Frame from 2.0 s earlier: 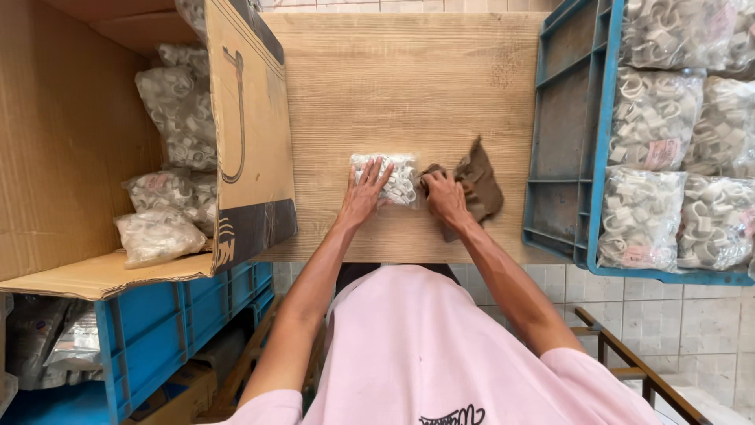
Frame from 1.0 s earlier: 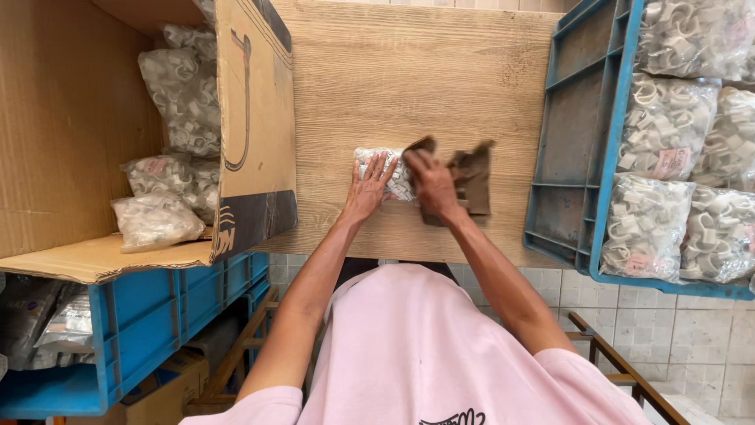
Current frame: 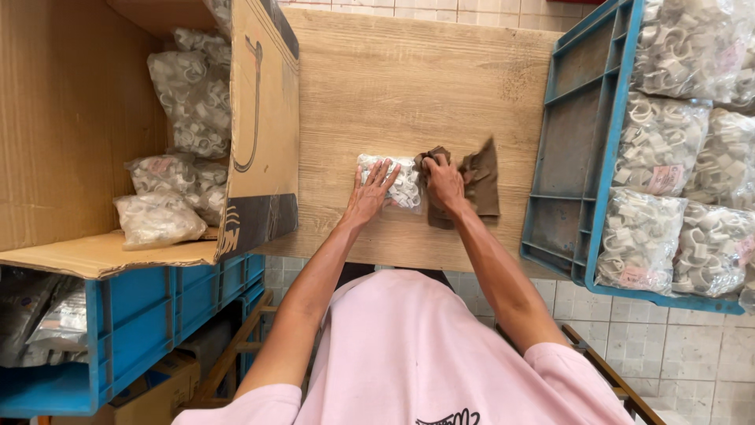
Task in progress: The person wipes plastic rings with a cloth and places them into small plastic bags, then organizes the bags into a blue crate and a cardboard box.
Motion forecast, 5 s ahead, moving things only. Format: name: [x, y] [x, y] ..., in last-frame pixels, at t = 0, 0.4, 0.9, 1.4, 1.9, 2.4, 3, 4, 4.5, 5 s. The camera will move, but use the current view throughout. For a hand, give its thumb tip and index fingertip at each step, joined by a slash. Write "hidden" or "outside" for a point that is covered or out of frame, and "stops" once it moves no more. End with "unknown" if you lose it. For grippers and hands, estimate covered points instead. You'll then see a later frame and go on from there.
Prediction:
brown cloth: [464, 184] [470, 192] [467, 196] [481, 199] [467, 194] [464, 190] [470, 194] [457, 183] stops
right hand: [427, 171]/[424, 161] [433, 207]/[426, 198] [425, 213]/[419, 203] [442, 222]/[432, 214] [416, 207]/[411, 183] [412, 202]/[410, 176] [428, 196]/[423, 180] [417, 194]/[403, 175] [413, 193]/[403, 174] [420, 164]/[408, 151]

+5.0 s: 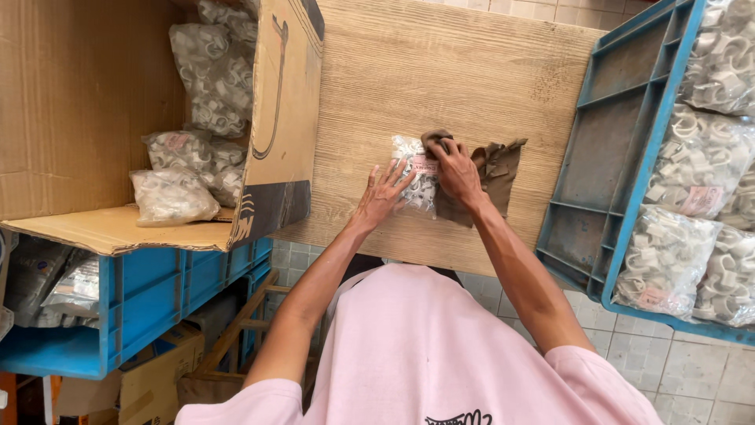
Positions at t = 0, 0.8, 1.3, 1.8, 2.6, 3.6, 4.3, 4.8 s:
brown cloth: [478, 178] [485, 189] [480, 189] [488, 194] [484, 186] [465, 190] [475, 175] [466, 174]
right hand: [440, 161]/[429, 145] [445, 176]/[438, 157] [437, 185]/[427, 166] [449, 178]/[445, 164] [442, 171]/[437, 156] [428, 172]/[421, 152] [428, 145]/[419, 143] [432, 170]/[414, 157]

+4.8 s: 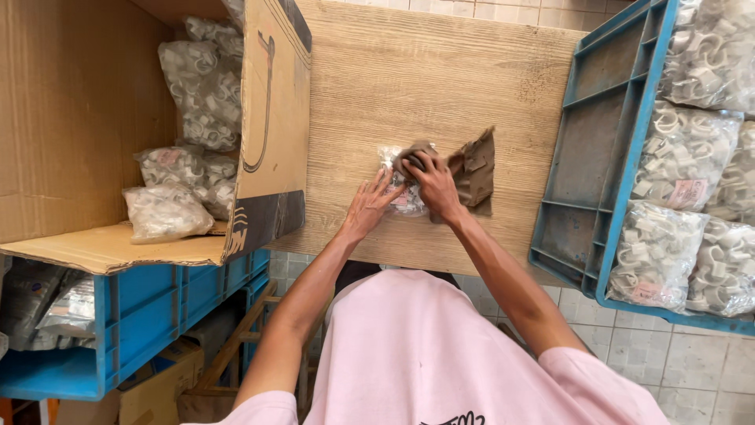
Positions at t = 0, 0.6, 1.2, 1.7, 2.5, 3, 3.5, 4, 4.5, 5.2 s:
brown cloth: [457, 177] [489, 186] [489, 186] [489, 186] [489, 185] [464, 184] [474, 189] [477, 193] [475, 199] [479, 201]
left hand: [395, 212]/[407, 186] [393, 211]/[412, 185] [395, 205]/[410, 183] [403, 182]/[414, 173] [394, 214]/[408, 179] [402, 218]/[418, 190] [391, 207]/[414, 193] [404, 212]/[423, 191] [401, 207]/[423, 185] [393, 205]/[417, 188]
right hand: [423, 174]/[404, 162] [450, 189]/[440, 168] [417, 187]/[417, 201] [420, 183]/[427, 169] [455, 190]/[444, 170] [426, 192]/[415, 174] [451, 177]/[441, 162] [449, 176]/[442, 157] [431, 180]/[431, 159] [452, 174]/[450, 158]

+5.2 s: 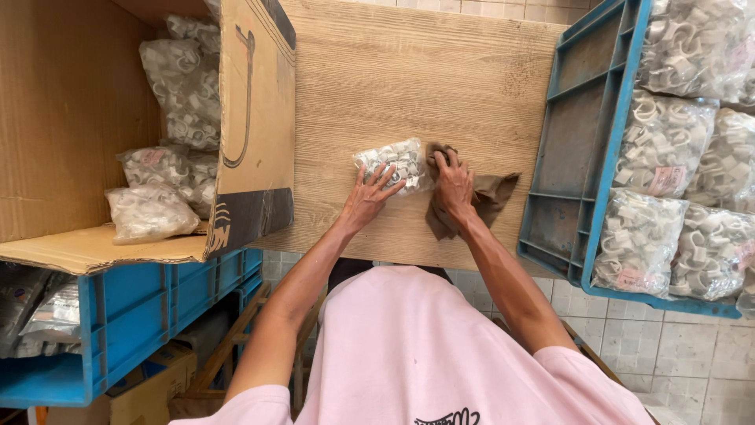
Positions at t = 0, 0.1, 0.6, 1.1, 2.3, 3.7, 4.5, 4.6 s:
brown cloth: [466, 194] [458, 191] [457, 191] [466, 197] [457, 195] [466, 168] [447, 148] [461, 149]
left hand: [381, 201]/[405, 183] [381, 200]/[405, 183] [378, 201]/[403, 186] [371, 205]/[399, 182] [399, 197]/[407, 160] [388, 199]/[406, 174] stops
right hand: [439, 168]/[436, 152] [424, 175]/[415, 159] [433, 179]/[421, 157] [424, 179]/[429, 165] [422, 194]/[409, 177] [434, 150]/[425, 132] [416, 141]/[404, 141] [430, 135]/[424, 137]

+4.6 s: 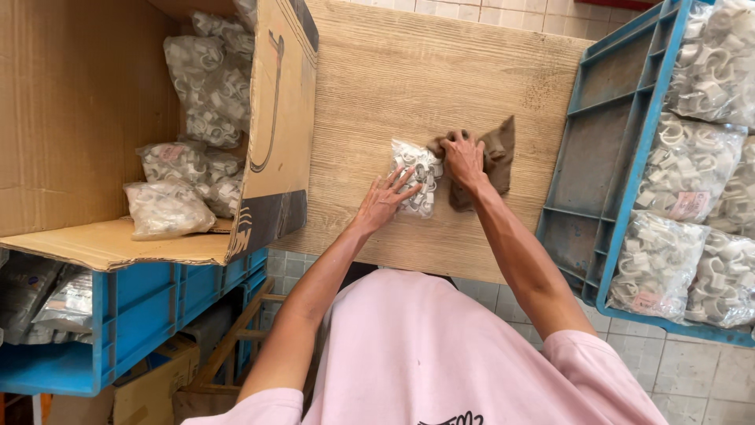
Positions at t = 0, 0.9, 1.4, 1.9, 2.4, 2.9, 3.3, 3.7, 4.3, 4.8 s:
clear plastic bag of white rings: [416, 178] [411, 180] [419, 177] [421, 175] [422, 178] [413, 185] [408, 177] [425, 195] [538, 201] outside
brown cloth: [480, 163] [467, 167] [467, 180] [467, 188] [502, 211] stops
left hand: [399, 208]/[420, 187] [386, 194]/[398, 181] [390, 210]/[414, 165] [393, 208]/[411, 166] [400, 217]/[414, 174] [403, 197]/[422, 188] [408, 191]/[420, 173] [392, 221]/[421, 201] [487, 229]/[517, 236] [730, 232]/outside
right hand: [448, 147]/[441, 147] [434, 188]/[423, 178] [424, 190]/[420, 172] [428, 216]/[423, 205] [428, 184]/[445, 171] [434, 180]/[433, 202] [417, 188]/[425, 173] [440, 188]/[434, 192] [528, 217]/[553, 184] outside

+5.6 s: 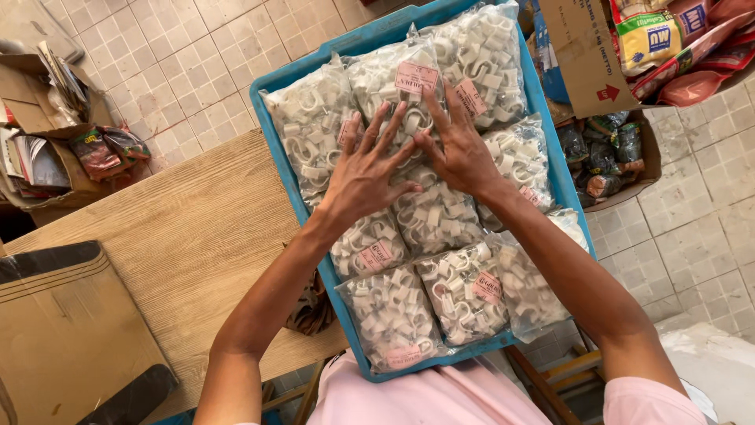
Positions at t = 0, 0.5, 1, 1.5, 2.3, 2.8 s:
clear plastic bag of white rings: [398, 94] [397, 93] [399, 124] hidden hidden hidden
left hand: [425, 188]/[426, 129] [414, 164]/[425, 135] [373, 245]/[374, 220] [224, 358]/[210, 338] outside outside
right hand: [418, 137]/[425, 88] [406, 144]/[422, 91] [416, 237]/[417, 204] [240, 350]/[230, 327] [116, 409]/[91, 395] outside

